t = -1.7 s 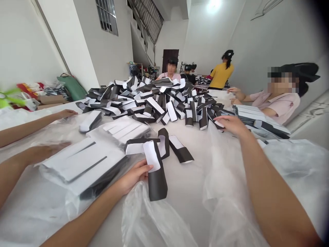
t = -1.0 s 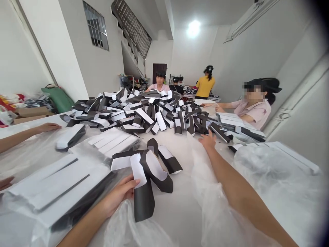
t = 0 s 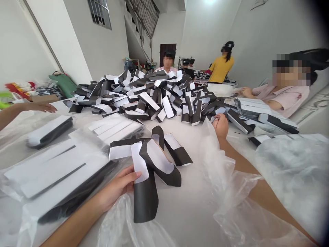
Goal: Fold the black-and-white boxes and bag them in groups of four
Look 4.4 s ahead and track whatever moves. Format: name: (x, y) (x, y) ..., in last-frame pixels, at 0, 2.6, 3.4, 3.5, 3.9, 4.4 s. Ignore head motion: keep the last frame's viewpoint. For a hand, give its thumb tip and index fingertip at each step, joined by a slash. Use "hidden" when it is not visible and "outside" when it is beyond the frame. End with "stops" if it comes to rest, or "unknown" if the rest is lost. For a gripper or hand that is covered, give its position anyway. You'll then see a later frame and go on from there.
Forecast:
black-and-white box: (144, 184) (143, 178) outside outside hidden hidden
black-and-white box: hidden (199, 181) (155, 231) (164, 224) (206, 204) outside
left hand: (143, 171)/(147, 164) (140, 174)/(147, 165) outside/(40, 221) outside/(39, 245) outside unknown
right hand: (216, 121)/(215, 115) (206, 118)/(202, 116) outside outside unknown

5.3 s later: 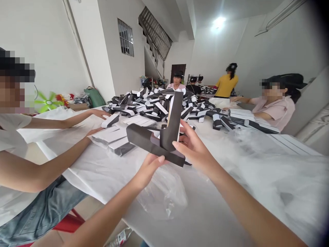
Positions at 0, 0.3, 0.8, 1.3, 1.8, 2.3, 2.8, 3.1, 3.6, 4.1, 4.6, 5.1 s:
black-and-white box: (152, 144) (162, 134) (158, 137) (159, 137) (156, 137) (158, 141) (157, 141) (157, 140) (158, 139) (167, 133) (178, 124) (153, 191)
black-and-white box: (172, 122) (175, 119) (167, 129) (165, 129) (162, 127) (164, 129) (162, 131) (162, 131) (162, 129) (172, 123) (182, 113) (157, 169)
clear plastic bag: (163, 192) (163, 192) (163, 192) (163, 192) (163, 192) (163, 192) (163, 192) (163, 192) (163, 192) (163, 192) (165, 190) (143, 154)
left hand: (163, 155)/(170, 144) (166, 141)/(175, 137) (162, 142)/(169, 141) (163, 144)/(169, 140) (163, 144)/(168, 138) (166, 148)/(172, 144) (166, 148)/(170, 143) (165, 147)/(170, 142) (163, 146)/(168, 143) (159, 143)/(156, 144) (164, 168)/(162, 150) (115, 147)/(120, 150)
right hand: (173, 141)/(177, 119) (178, 138)/(180, 120) (175, 150)/(172, 131) (174, 147)/(171, 132) (175, 146)/(174, 131) (179, 141)/(173, 130) (176, 145)/(171, 135) (177, 146)/(171, 136) (178, 146)/(171, 136) (185, 143)/(181, 130) (199, 136)/(195, 120) (186, 195)/(174, 170)

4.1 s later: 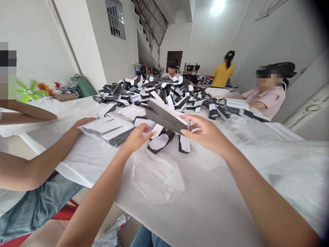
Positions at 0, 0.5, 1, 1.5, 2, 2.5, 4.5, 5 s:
black-and-white box: (164, 121) (175, 110) (151, 176) (201, 160) (161, 165) (170, 151) (140, 173) (136, 164)
black-and-white box: (169, 112) (183, 100) (154, 166) (209, 154) (167, 165) (176, 148) (143, 166) (138, 161)
clear plastic bag: (157, 178) (162, 178) (139, 143) (175, 136) (149, 148) (163, 142) (171, 198) (158, 188)
left hand: (156, 132)/(152, 134) (161, 157)/(159, 140) (107, 137)/(114, 140) (159, 141)/(161, 138) (155, 168)/(161, 165) (150, 158)/(150, 161) (192, 194)/(193, 184) (179, 193)/(188, 188)
right hand: (183, 130)/(179, 117) (199, 122)/(195, 106) (185, 182)/(173, 158) (218, 172)/(211, 154) (170, 177)/(165, 162) (182, 170)/(182, 152) (144, 183)/(144, 178) unknown

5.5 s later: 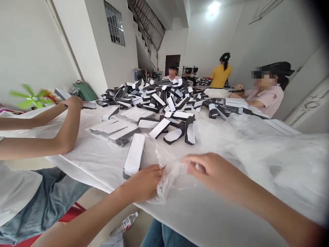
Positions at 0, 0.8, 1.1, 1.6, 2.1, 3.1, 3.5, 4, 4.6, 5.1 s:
black-and-white box: (174, 135) (172, 133) (171, 122) (162, 133) (162, 135) (166, 138) (158, 130) (158, 129) (169, 134) (168, 135)
black-and-white box: (190, 131) (190, 131) (190, 131) (188, 128) (192, 116) (177, 130) (167, 124) (166, 123) (176, 129) (176, 130)
clear plastic bag: (164, 168) (162, 159) (165, 163) stops
left hand: (159, 186)/(169, 187) (154, 164)/(167, 164) (157, 122)/(159, 120) (159, 126)/(168, 127) (159, 126)/(168, 128) (164, 127)/(173, 130) (158, 123)/(163, 120) (158, 123)/(162, 122) (171, 130)/(171, 125) (170, 130)/(171, 126)
right hand: (185, 158)/(177, 157) (168, 140)/(166, 138) (173, 129)/(172, 130) (182, 137)/(186, 124) (204, 112)/(199, 106) (176, 125)/(180, 113) (169, 134)/(168, 121) (167, 137)/(166, 121) (176, 126)/(177, 119) (174, 127)/(175, 120)

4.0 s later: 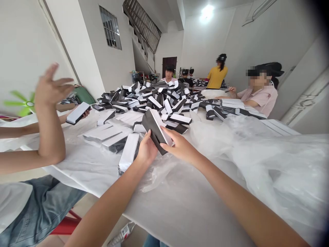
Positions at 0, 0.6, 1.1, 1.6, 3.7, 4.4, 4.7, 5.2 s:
black-and-white box: (129, 158) (129, 158) (129, 158) (129, 158) (129, 158) (147, 176) (148, 172) (143, 170)
black-and-white box: (129, 151) (129, 151) (129, 151) (129, 151) (129, 151) (151, 168) (151, 165) (146, 162)
black-and-white box: (153, 134) (164, 139) (163, 140) (158, 136) hidden hidden hidden (153, 156)
black-and-white box: (160, 128) (171, 135) (170, 135) (165, 129) hidden hidden hidden (156, 150)
clear plastic bag: (154, 172) (154, 172) (154, 172) (154, 172) (164, 169) (180, 171) (179, 167) (165, 159)
left hand: (152, 129)/(156, 127) (165, 135)/(166, 130) (164, 135)/(166, 131) (158, 130)/(163, 125) (171, 203)/(185, 186) (151, 145)/(150, 145) (147, 142)/(146, 147) (144, 127)/(143, 131)
right hand: (162, 143)/(160, 126) (171, 131)/(172, 124) (168, 132)/(169, 125) (162, 140)/(168, 121) unknown

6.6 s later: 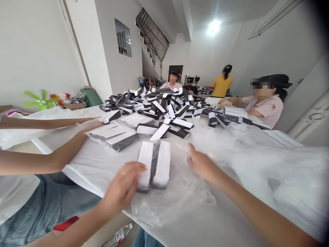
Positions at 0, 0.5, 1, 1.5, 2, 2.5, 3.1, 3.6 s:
black-and-white box: (144, 170) (149, 168) (148, 167) (135, 162) (130, 163) (147, 160) stops
black-and-white box: (145, 163) (150, 161) (151, 160) (135, 155) (130, 156) (147, 154) stops
black-and-white box: (160, 169) (164, 167) (163, 166) (151, 159) (145, 164) (160, 163) stops
black-and-white box: (163, 163) (167, 161) (165, 159) (152, 151) (146, 158) (162, 157) stops
black-and-white box: (148, 130) (148, 130) (148, 130) (148, 130) (148, 130) (148, 130) (147, 129) (158, 124)
black-and-white box: (160, 132) (160, 132) (160, 132) (160, 132) (160, 132) (160, 132) (159, 133) (183, 110)
clear plastic bag: (172, 180) (166, 181) (165, 181) (154, 179) (147, 188) (157, 184) (167, 179) (167, 179)
left hand: (137, 179)/(147, 170) (144, 150)/(141, 146) (148, 171)/(155, 167) (134, 167)/(151, 171) (114, 173)/(130, 175) (123, 164)/(126, 160) (143, 131)/(139, 120) (146, 129)/(148, 128)
right hand: (189, 159)/(188, 147) (166, 149)/(165, 141) (169, 151)/(170, 146) (164, 152)/(161, 142) (164, 165)/(163, 164) unknown

